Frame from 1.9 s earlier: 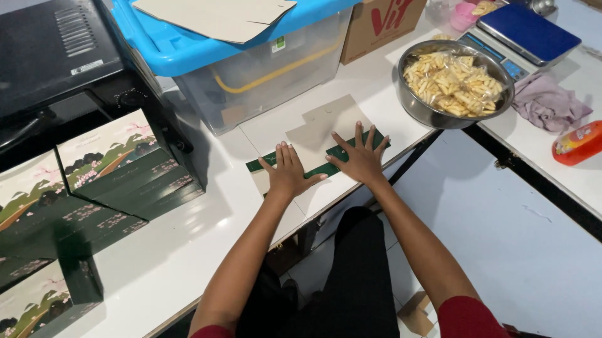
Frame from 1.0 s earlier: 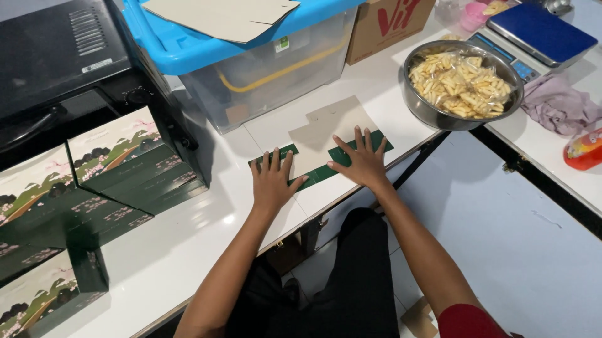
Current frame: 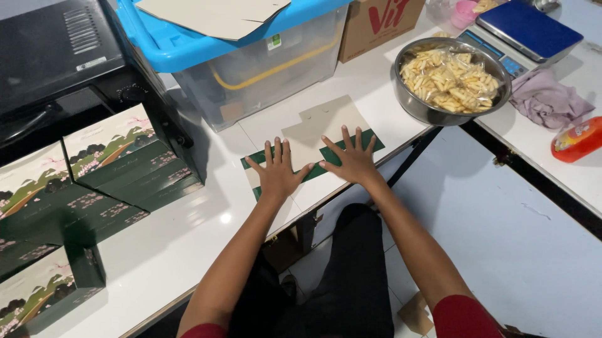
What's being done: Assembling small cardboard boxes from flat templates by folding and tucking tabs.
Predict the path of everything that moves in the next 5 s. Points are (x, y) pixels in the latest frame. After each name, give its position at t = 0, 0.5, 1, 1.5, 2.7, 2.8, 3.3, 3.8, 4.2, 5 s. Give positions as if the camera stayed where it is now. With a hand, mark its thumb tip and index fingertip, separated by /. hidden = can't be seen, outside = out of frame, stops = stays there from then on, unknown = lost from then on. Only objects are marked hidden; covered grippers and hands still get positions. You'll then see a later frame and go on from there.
green and beige cardboard box template: (312, 150) (299, 155) (290, 156) (290, 161) (297, 160) (297, 158) (293, 166) (298, 165) (300, 164) (296, 187)
left hand: (311, 164)/(286, 143) (307, 166)/(279, 138) (299, 156)/(286, 124) (315, 174)/(299, 147) (321, 163)/(301, 140) (321, 163)/(296, 139) (319, 167)/(311, 146) (319, 166)/(309, 148) (320, 160)/(312, 143) (318, 181)/(308, 163)
right hand: (319, 164)/(323, 139) (309, 171)/(312, 146) (308, 172)/(312, 146) (309, 170)/(311, 147) (287, 118)/(289, 116) (291, 118)/(293, 112) (316, 167)/(315, 154) (314, 153)/(310, 136) (325, 167)/(324, 147) (327, 192)/(318, 173)

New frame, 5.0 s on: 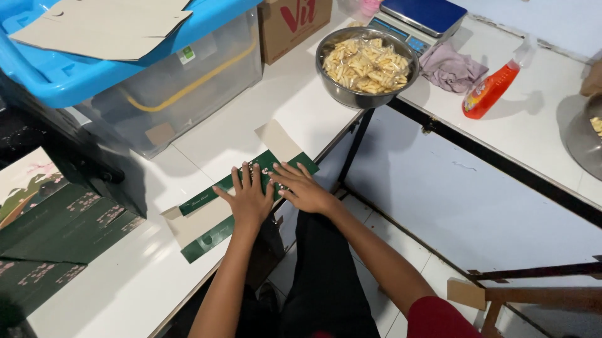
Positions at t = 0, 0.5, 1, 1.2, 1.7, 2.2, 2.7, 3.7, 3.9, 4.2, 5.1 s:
green and beige cardboard box template: (241, 195) (239, 203) (234, 205) (230, 203) (217, 207) (219, 208) (218, 209) (229, 180) (229, 180) (229, 180) (243, 173)
left hand: (269, 184)/(256, 168) (279, 187)/(265, 170) (285, 191)/(278, 172) (283, 191)/(278, 172) (281, 189)/(264, 172) (280, 191)/(271, 173) (283, 192)/(262, 170) (304, 219)/(312, 160) (329, 310)/(357, 276) outside (262, 202)/(274, 167)
right hand: (280, 192)/(267, 175) (282, 186)/(269, 180) (246, 142)/(244, 130) (243, 135)/(245, 134) (278, 177)/(276, 170) (271, 177)/(266, 158) (273, 182)/(267, 164) (324, 267)/(318, 258) (321, 267)/(318, 254) (319, 263)/(315, 250) (318, 206)/(323, 205)

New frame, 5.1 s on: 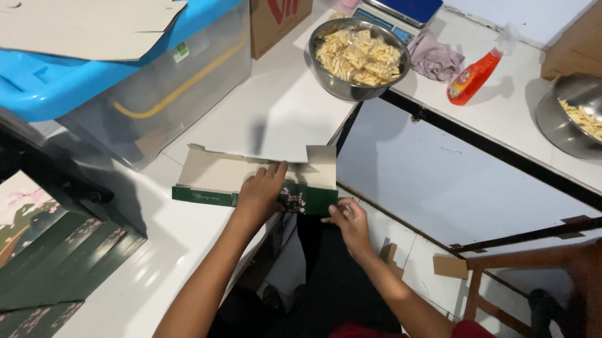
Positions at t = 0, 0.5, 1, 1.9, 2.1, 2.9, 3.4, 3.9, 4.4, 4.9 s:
green and beige cardboard box template: (256, 180) (289, 171) (279, 171) (270, 171) (266, 175) (275, 183) (261, 187) (273, 194) (267, 198) (271, 190)
left hand: (276, 208)/(285, 170) (262, 200)/(278, 194) (261, 207)/(262, 215) (268, 216)/(274, 215) (269, 218)/(273, 218) (266, 221)/(258, 224) (211, 225)/(213, 203) (282, 259)/(282, 257) (267, 246)/(266, 245) (267, 227)/(270, 220)
right hand: (332, 206)/(335, 204) (317, 228)/(321, 236) (288, 220)/(294, 217) (279, 207)/(269, 203) (278, 214)/(267, 207) (268, 234)/(255, 214) (305, 223)/(280, 201) (279, 225)/(275, 229) (291, 238)/(293, 233) (292, 237)/(302, 213)

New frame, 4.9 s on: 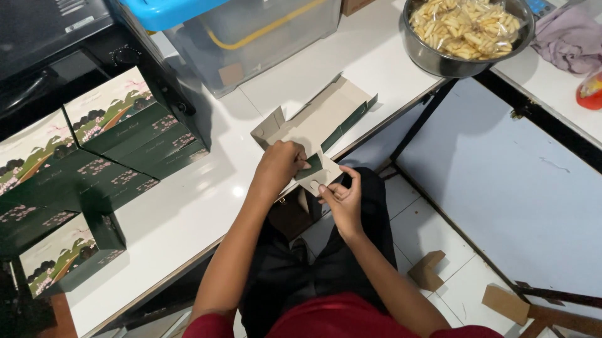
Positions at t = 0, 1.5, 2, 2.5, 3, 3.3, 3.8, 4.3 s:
green and beige cardboard box template: (312, 134) (318, 124) (324, 124) (312, 129) (317, 132) (319, 136) (307, 131) (301, 128)
left hand: (301, 168)/(305, 163) (314, 163)/(321, 161) (309, 178)/(306, 167) (297, 173)/(298, 169) (320, 180)/(313, 169) (310, 178)/(309, 176) (311, 170)/(308, 157) (314, 155)/(319, 143)
right hand: (322, 186)/(339, 169) (317, 170)/(327, 155) (312, 168)/(311, 155) (309, 167)/(307, 159) (351, 156)/(352, 128) (347, 149)/(343, 139) (319, 148)/(319, 153) (328, 154)/(333, 142)

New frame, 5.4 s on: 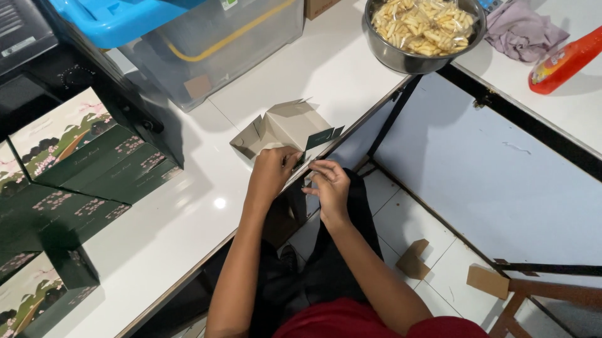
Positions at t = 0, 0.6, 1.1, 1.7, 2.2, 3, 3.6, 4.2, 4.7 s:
left hand: (298, 156)/(301, 155) (292, 159)/(296, 158) (292, 153)/(297, 153) (296, 152)/(300, 152) (301, 154)/(303, 153) (296, 170)/(299, 160) (296, 165)/(300, 146) (264, 162)/(257, 130) (272, 168)/(262, 146)
right hand: (311, 172)/(313, 163) (300, 162)/(307, 162) (299, 162)/(306, 160) (302, 164)/(307, 161) (304, 165)/(308, 159) (300, 161)/(313, 154) (317, 147)/(317, 128) (313, 145)/(321, 116) (270, 155)/(267, 151)

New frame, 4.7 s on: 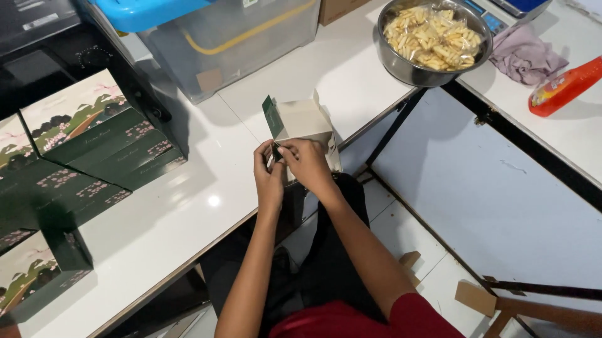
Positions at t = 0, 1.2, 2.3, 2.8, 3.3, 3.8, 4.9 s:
green and beige cardboard box template: (303, 136) (308, 143) (311, 148) (314, 145) (296, 164) (305, 165) (297, 153)
left hand: (281, 163)/(272, 141) (278, 157)/(271, 145) (285, 166)/(281, 153) (284, 164)/(284, 163) (261, 161)/(264, 152) (270, 169)/(271, 144) (250, 149)/(245, 130)
right hand: (280, 150)/(277, 146) (289, 157)/(281, 148) (286, 160)/(284, 154) (288, 156)/(286, 152) (309, 167)/(301, 156) (330, 149)/(357, 123) (262, 134)/(260, 129)

